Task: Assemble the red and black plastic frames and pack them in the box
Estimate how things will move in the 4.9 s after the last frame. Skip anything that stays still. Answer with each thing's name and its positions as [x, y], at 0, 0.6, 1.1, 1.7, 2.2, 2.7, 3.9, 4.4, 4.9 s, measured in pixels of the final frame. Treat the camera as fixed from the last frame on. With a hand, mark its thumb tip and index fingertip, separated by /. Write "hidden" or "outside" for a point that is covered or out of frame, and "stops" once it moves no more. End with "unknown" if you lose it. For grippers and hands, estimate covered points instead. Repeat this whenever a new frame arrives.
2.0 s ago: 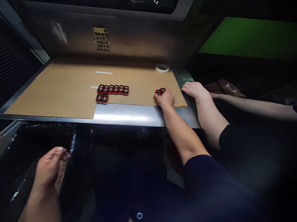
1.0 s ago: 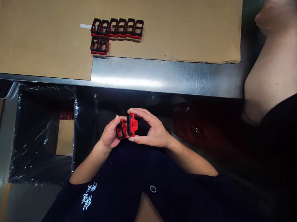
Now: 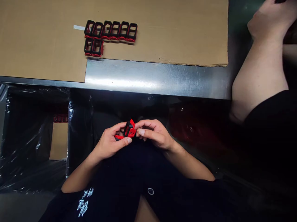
red and black plastic frame: [130, 129] [128, 131] [129, 130] [125, 127] [127, 129] [131, 130] hidden [69, 131] hidden
red and black plastic frame: [119, 136] [117, 140] [117, 137] [116, 135] [116, 135] [119, 140] hidden hidden [112, 124]
left hand: [132, 139]/[130, 124] [130, 140]/[125, 121] [128, 139]/[125, 120] [130, 139]/[120, 114] [131, 137]/[110, 113] [129, 137]/[115, 130] unknown
right hand: [138, 131]/[132, 130] [134, 130]/[131, 129] [134, 130]/[133, 134] [127, 139]/[125, 138] [133, 134]/[129, 127] [130, 135]/[128, 127] [119, 121]/[122, 121] [113, 123]/[117, 122] [111, 136]/[108, 108]

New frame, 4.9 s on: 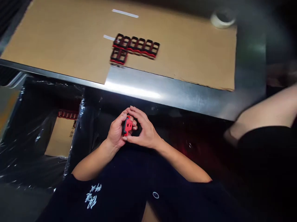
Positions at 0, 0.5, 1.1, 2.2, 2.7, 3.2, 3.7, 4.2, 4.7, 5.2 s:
red and black plastic frame: [128, 126] [140, 130] [138, 130] [137, 132] [139, 134] [140, 135] [143, 138] [141, 135] [134, 133] [133, 134]
left hand: [128, 114]/[131, 110] [132, 119]/[132, 131] [141, 137]/[139, 122] [144, 143]/[140, 119] [142, 143]/[141, 121] [142, 143]/[141, 121] [141, 145]/[140, 132] [145, 147]/[135, 116] [140, 145]/[134, 123] [141, 145]/[133, 122]
right hand: [124, 138]/[127, 111] [141, 138]/[145, 118] [156, 130]/[148, 127] [142, 141]/[139, 140] [149, 139]/[143, 136] [146, 148]/[141, 133] [147, 141]/[142, 131] [148, 135]/[136, 131] [145, 137]/[140, 132] [142, 136]/[137, 132]

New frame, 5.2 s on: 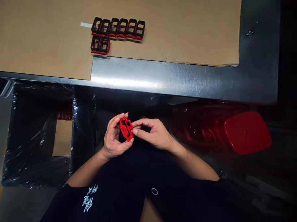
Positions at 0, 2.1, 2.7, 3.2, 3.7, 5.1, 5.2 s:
red and black plastic frame: [126, 129] [66, 128] [66, 128] hidden hidden hidden hidden
red and black plastic frame: [140, 29] [140, 29] [138, 105] [143, 126] [138, 127] [141, 127] [138, 125]
red and black plastic frame: [131, 28] [131, 28] [132, 105] [131, 122] [124, 129] [128, 131] [124, 127]
left hand: [133, 139]/[120, 117] [57, 112]/[56, 111] [122, 118]/[127, 107] [139, 123]/[141, 122] [127, 122]/[126, 119] [136, 132]/[137, 121] [134, 129]/[131, 116]
right hand: [132, 131]/[128, 127] [126, 52]/[133, 12] [131, 111]/[128, 87] [135, 142]/[140, 107] [131, 140]/[133, 112] [148, 131]/[144, 132] [142, 136]/[140, 134]

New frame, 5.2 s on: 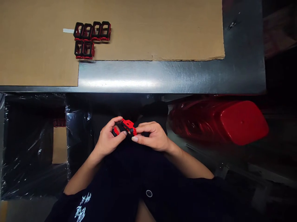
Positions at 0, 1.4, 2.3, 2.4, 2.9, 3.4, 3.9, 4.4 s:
red and black plastic frame: [129, 127] [126, 129] [126, 131] [125, 131] [118, 132] [122, 137] stops
red and black plastic frame: [116, 130] [116, 136] [119, 137] [120, 137] [110, 137] [113, 143] stops
left hand: [126, 131]/[123, 119] [124, 133]/[119, 120] [131, 140]/[125, 118] [130, 139]/[125, 118] [128, 144]/[113, 119] [130, 146]/[117, 127] [129, 145]/[119, 128] [130, 147]/[119, 128]
right hand: [132, 139]/[131, 137] [128, 134]/[125, 126] [123, 131]/[128, 130] [120, 135]/[125, 131] [124, 133]/[119, 129] [125, 134]/[123, 139] [125, 134]/[128, 143] [126, 136]/[125, 143]

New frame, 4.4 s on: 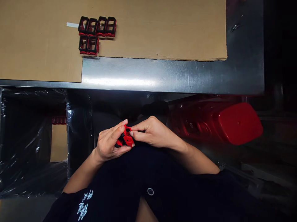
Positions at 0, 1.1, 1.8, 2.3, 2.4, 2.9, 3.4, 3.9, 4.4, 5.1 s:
red and black plastic frame: [128, 136] [129, 138] [129, 139] [127, 139] [127, 138] [127, 138] [124, 136] [128, 135] [131, 128] [134, 129]
red and black plastic frame: [119, 142] [120, 143] [120, 145] [117, 145] [117, 144] [118, 144] [114, 139] [118, 138] [123, 137] [122, 133]
left hand: [134, 145]/[125, 125] [134, 146]/[129, 125] [135, 146]/[129, 126] [134, 148]/[125, 125] [134, 148]/[126, 125] [135, 147]/[126, 125] [131, 150]/[119, 122] [134, 148]/[123, 121] [132, 137]/[126, 118] [137, 140]/[124, 111]
right hand: [131, 133]/[129, 141] [134, 135]/[134, 143] [131, 135]/[128, 139] [134, 137]/[125, 139] [132, 138]/[125, 138] [133, 138]/[125, 136] [145, 110]/[145, 113] [135, 131]/[143, 137] [130, 134]/[132, 127] [135, 123]/[133, 128]

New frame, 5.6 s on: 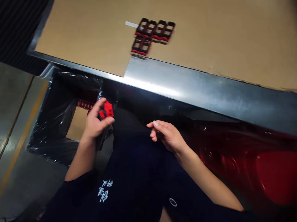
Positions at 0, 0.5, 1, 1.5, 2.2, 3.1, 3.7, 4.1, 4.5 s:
red and black plastic frame: [109, 110] [94, 112] [86, 112] stops
red and black plastic frame: [102, 115] [86, 116] [76, 116] [150, 129] [157, 130] [160, 134] [162, 130] [159, 130] [159, 133]
right hand: [152, 122]/[147, 127] [146, 123]/[148, 125] [138, 124]/[139, 125] [142, 141]/[147, 115] [149, 142]/[156, 119] [165, 143]/[167, 123] [165, 142]/[161, 140] [160, 143]/[157, 141] [161, 143]/[157, 141]

